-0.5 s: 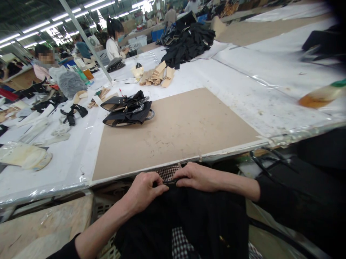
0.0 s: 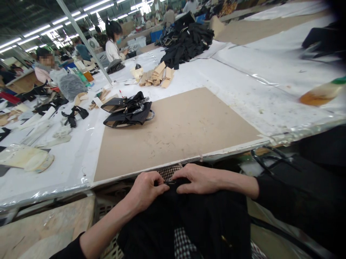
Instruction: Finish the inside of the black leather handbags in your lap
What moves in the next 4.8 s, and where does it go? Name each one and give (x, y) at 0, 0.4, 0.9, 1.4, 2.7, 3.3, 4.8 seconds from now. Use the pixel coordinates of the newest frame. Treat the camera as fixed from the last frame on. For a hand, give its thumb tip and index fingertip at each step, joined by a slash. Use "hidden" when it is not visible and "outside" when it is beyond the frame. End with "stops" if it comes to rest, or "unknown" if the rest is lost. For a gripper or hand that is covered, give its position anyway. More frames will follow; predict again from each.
left hand: (167, 187)/(161, 190) (165, 190)/(162, 189) (167, 188)/(166, 192) (167, 186)/(161, 187) (163, 193)/(168, 194) (165, 194)/(165, 188) (164, 189)/(163, 185)
right hand: (180, 190)/(172, 186) (178, 187)/(171, 187) (180, 189)/(170, 185) (181, 190)/(172, 187) (174, 192)/(181, 195) (173, 198)/(173, 194) (173, 193)/(174, 193)

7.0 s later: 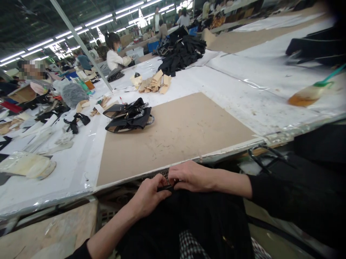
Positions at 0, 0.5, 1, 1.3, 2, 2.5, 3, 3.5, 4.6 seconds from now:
black leather handbag with gold hardware: (185, 219) (184, 222) (183, 225) (184, 222) (183, 220) (183, 221) (184, 222) (183, 222) (188, 212)
right hand: (177, 187)/(173, 185) (178, 186)/(176, 187) (182, 190)/(181, 192) (183, 188)/(182, 189) (182, 184)/(181, 187) (183, 190)/(182, 192) (181, 190)/(179, 188) (181, 189)/(178, 188) (177, 205)/(180, 198)

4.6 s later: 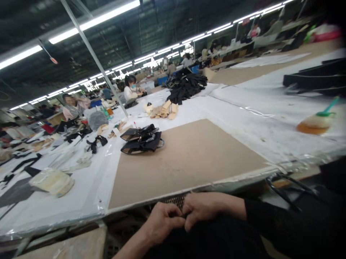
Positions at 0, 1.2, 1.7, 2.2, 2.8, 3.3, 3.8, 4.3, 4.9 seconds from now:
black leather handbag with gold hardware: (200, 242) hidden (190, 248) outside outside outside outside outside outside
left hand: (185, 223)/(183, 225) (132, 198)/(137, 188) (157, 246)/(146, 222) outside outside outside/(146, 255) outside/(129, 252) outside/(138, 258) (152, 243)/(154, 233)

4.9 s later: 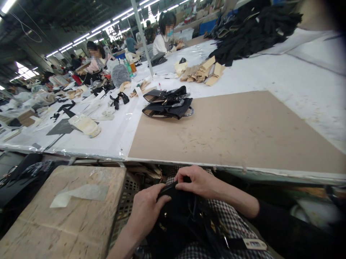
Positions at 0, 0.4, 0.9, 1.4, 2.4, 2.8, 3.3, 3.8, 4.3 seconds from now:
black leather handbag with gold hardware: (178, 219) (176, 222) (178, 224) (182, 225) (185, 230) (182, 232) (198, 210) (203, 196) (211, 215)
left hand: (168, 196)/(171, 190) (161, 201)/(166, 194) (163, 199)/(167, 204) (172, 193)/(177, 200) (183, 194)/(185, 188) (187, 191)/(180, 193) (159, 197)/(172, 189) (186, 183)/(191, 177) (192, 191)/(197, 189)
right hand: (178, 187)/(181, 187) (178, 189)/(183, 191) (180, 187)/(186, 189) (182, 188)/(183, 182) (188, 189)/(185, 186) (203, 216)/(204, 212) (248, 219)/(228, 196) (226, 197)/(213, 180) (237, 207)/(223, 194)

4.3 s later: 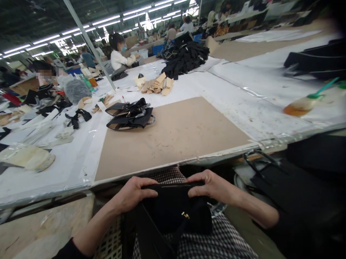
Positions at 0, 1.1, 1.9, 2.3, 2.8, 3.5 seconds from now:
black leather handbag with gold hardware: (174, 210) (177, 214) (181, 220) (180, 215) (184, 219) (178, 228)
left hand: (157, 194)/(162, 190) (167, 190)/(165, 197) (171, 196)/(173, 198) (152, 204)/(155, 192) (158, 191)/(158, 198) (154, 201)/(151, 201)
right hand: (189, 194)/(182, 187) (176, 194)/(178, 195) (178, 211)/(155, 183) (175, 198)/(160, 194) (163, 193)/(167, 197) (157, 201)/(157, 206)

